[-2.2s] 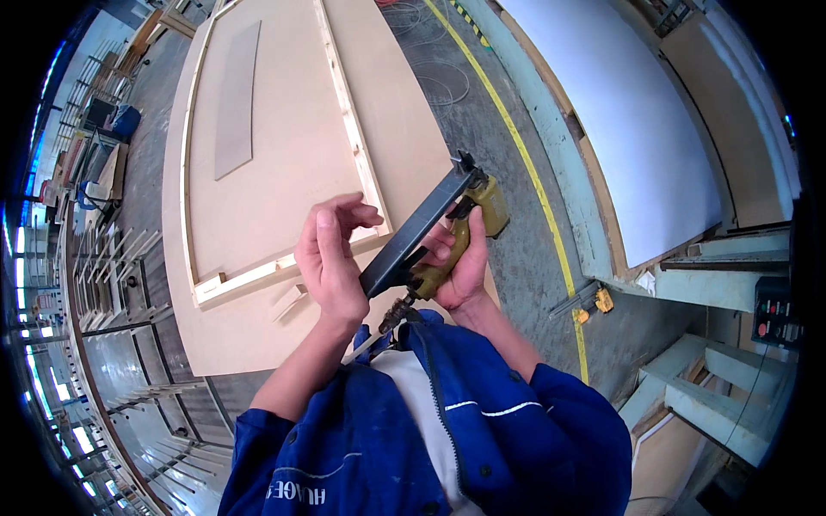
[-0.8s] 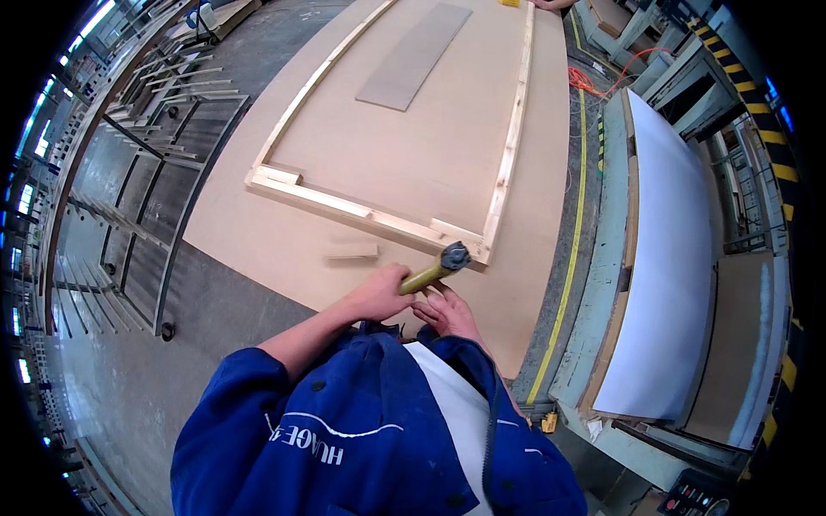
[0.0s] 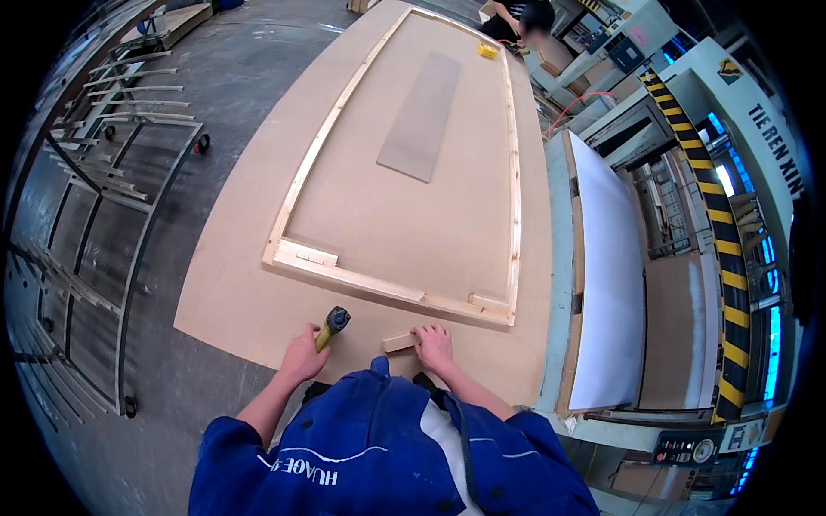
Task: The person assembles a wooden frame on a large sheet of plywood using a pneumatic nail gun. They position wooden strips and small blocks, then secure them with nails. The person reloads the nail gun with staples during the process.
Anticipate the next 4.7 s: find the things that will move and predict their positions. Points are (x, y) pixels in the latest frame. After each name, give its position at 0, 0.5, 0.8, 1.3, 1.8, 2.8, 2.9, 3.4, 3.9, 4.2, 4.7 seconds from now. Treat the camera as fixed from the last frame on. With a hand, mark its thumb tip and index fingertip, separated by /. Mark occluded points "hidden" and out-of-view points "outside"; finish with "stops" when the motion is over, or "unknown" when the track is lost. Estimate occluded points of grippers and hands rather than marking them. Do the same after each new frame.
yellow-green pneumatic nail gun: (330, 328) (333, 328) (328, 332) (326, 312) (360, 274) (382, 280) (382, 280) (357, 267) (257, 329) (259, 332) (261, 340)
small wooden block: (399, 343) (403, 278) (398, 279) (388, 280) (389, 280) (394, 281) (394, 281) (387, 281) (392, 283) stops
left hand: (326, 350)/(318, 335) (331, 348)/(323, 331) (327, 349)/(318, 333) (327, 329)/(317, 324) (356, 282)/(353, 271) (376, 287)/(370, 278) (376, 287)/(370, 278) (362, 282)/(352, 276) (258, 345)/(249, 333) (269, 352)/(254, 331) (335, 337)/(329, 315)
right hand: (416, 345)/(415, 330) (420, 281)/(416, 270) (414, 280)/(409, 271) (399, 285)/(399, 274) (400, 287)/(398, 275) (404, 287)/(397, 275) (405, 288)/(397, 274) (404, 289)/(401, 275) (405, 293)/(415, 276) (418, 315)/(430, 292) (425, 310)/(427, 297)

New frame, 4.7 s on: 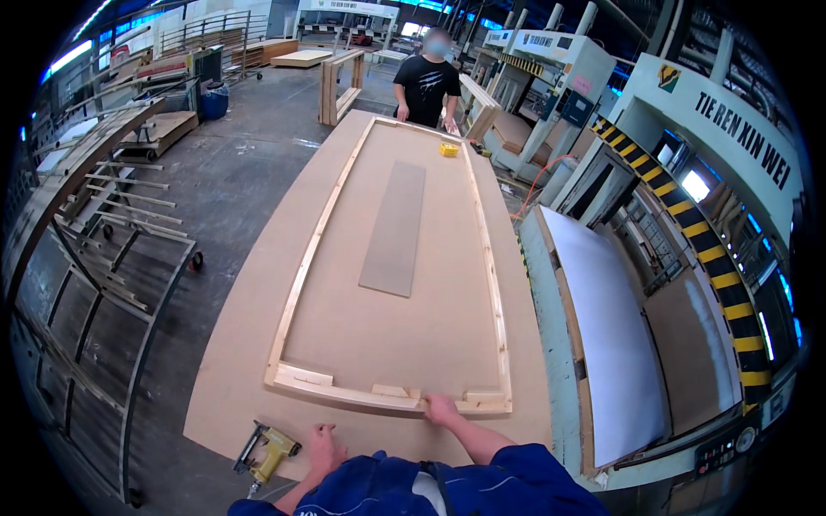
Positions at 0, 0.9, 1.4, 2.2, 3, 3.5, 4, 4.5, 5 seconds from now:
small wooden block: (396, 391) (396, 391) (396, 391) (396, 391) (396, 391) (390, 395) (403, 373) (461, 336) (453, 320)
large rectangular wooden frame: (387, 401) (384, 405) (385, 406) (384, 406) (384, 407) (388, 407) (413, 391) (476, 356) (483, 317)
left hand: (341, 447)/(333, 428) (360, 423)/(352, 416) (359, 425)/(353, 419) (358, 426)/(352, 421) (357, 427)/(352, 422) (345, 399)/(346, 401) (332, 377)/(348, 381) (378, 367)/(404, 364) (408, 375)/(434, 368)
right hand: (426, 413)/(426, 401) (419, 421)/(423, 404) (418, 425)/(424, 404) (419, 420)/(421, 403) (421, 419)/(422, 403) (425, 419)/(424, 404) (449, 407)/(449, 385) (483, 393)/(509, 369) (424, 357)/(443, 332)

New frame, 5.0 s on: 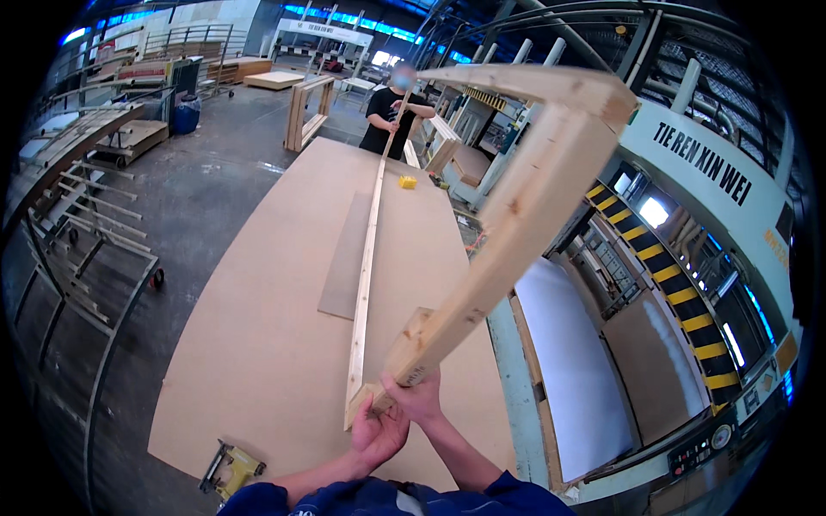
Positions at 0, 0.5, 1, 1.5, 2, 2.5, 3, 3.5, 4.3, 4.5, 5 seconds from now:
yellow-green pneumatic nail gun: (234, 470) (234, 470) (234, 470) (234, 470) (234, 470) (234, 470) (234, 470) (234, 470) (242, 468) (240, 466) (214, 448)
small wooden block: (410, 341) (369, 382) (358, 417) (362, 423) stops
large rectangular wooden frame: (439, 338) (326, 387) (364, 431) (358, 434) (353, 436) stops
left hand: (369, 393)/(394, 386) (345, 428)/(347, 411) (315, 426)/(319, 424) (326, 432)/(330, 433) (328, 482)/(326, 469) (332, 481)/(329, 466) (333, 479)/(329, 460) (310, 488)/(304, 475) (252, 494)/(239, 467) (251, 494)/(238, 462) (219, 460)/(212, 456)
right hand: (384, 375)/(401, 351) (365, 412)/(376, 370) (379, 432)/(366, 410) (378, 444)/(370, 415) (374, 447)/(366, 421) (373, 455)/(368, 423) (369, 467)/(367, 429) (356, 468)/(357, 429) (367, 464)/(379, 432) (342, 454)/(349, 428) (284, 434)/(283, 404)

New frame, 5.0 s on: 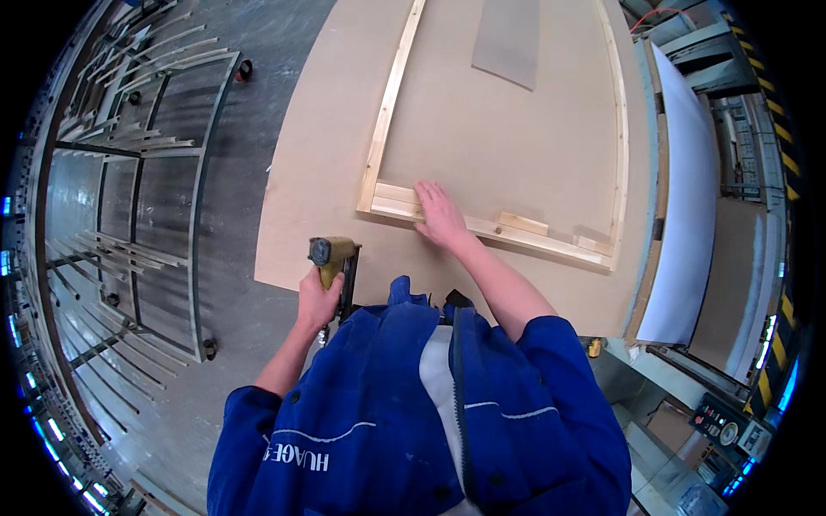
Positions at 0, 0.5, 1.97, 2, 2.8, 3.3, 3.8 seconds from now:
yellow-green pneumatic nail gun: (334, 262) (344, 218) (341, 229) (339, 229) (335, 210) (349, 200) (351, 205)
left hand: (339, 273)/(331, 267) (352, 232)/(342, 233) (348, 239)/(339, 241) (348, 240)/(339, 242) (344, 221)/(340, 229) (354, 213)/(342, 217) (355, 218)/(343, 220)
right hand: (419, 223)/(422, 185) (417, 225)/(419, 193) (437, 226)/(458, 188) (450, 226)/(476, 191) (495, 232)/(548, 229) (495, 232)/(548, 229) unknown

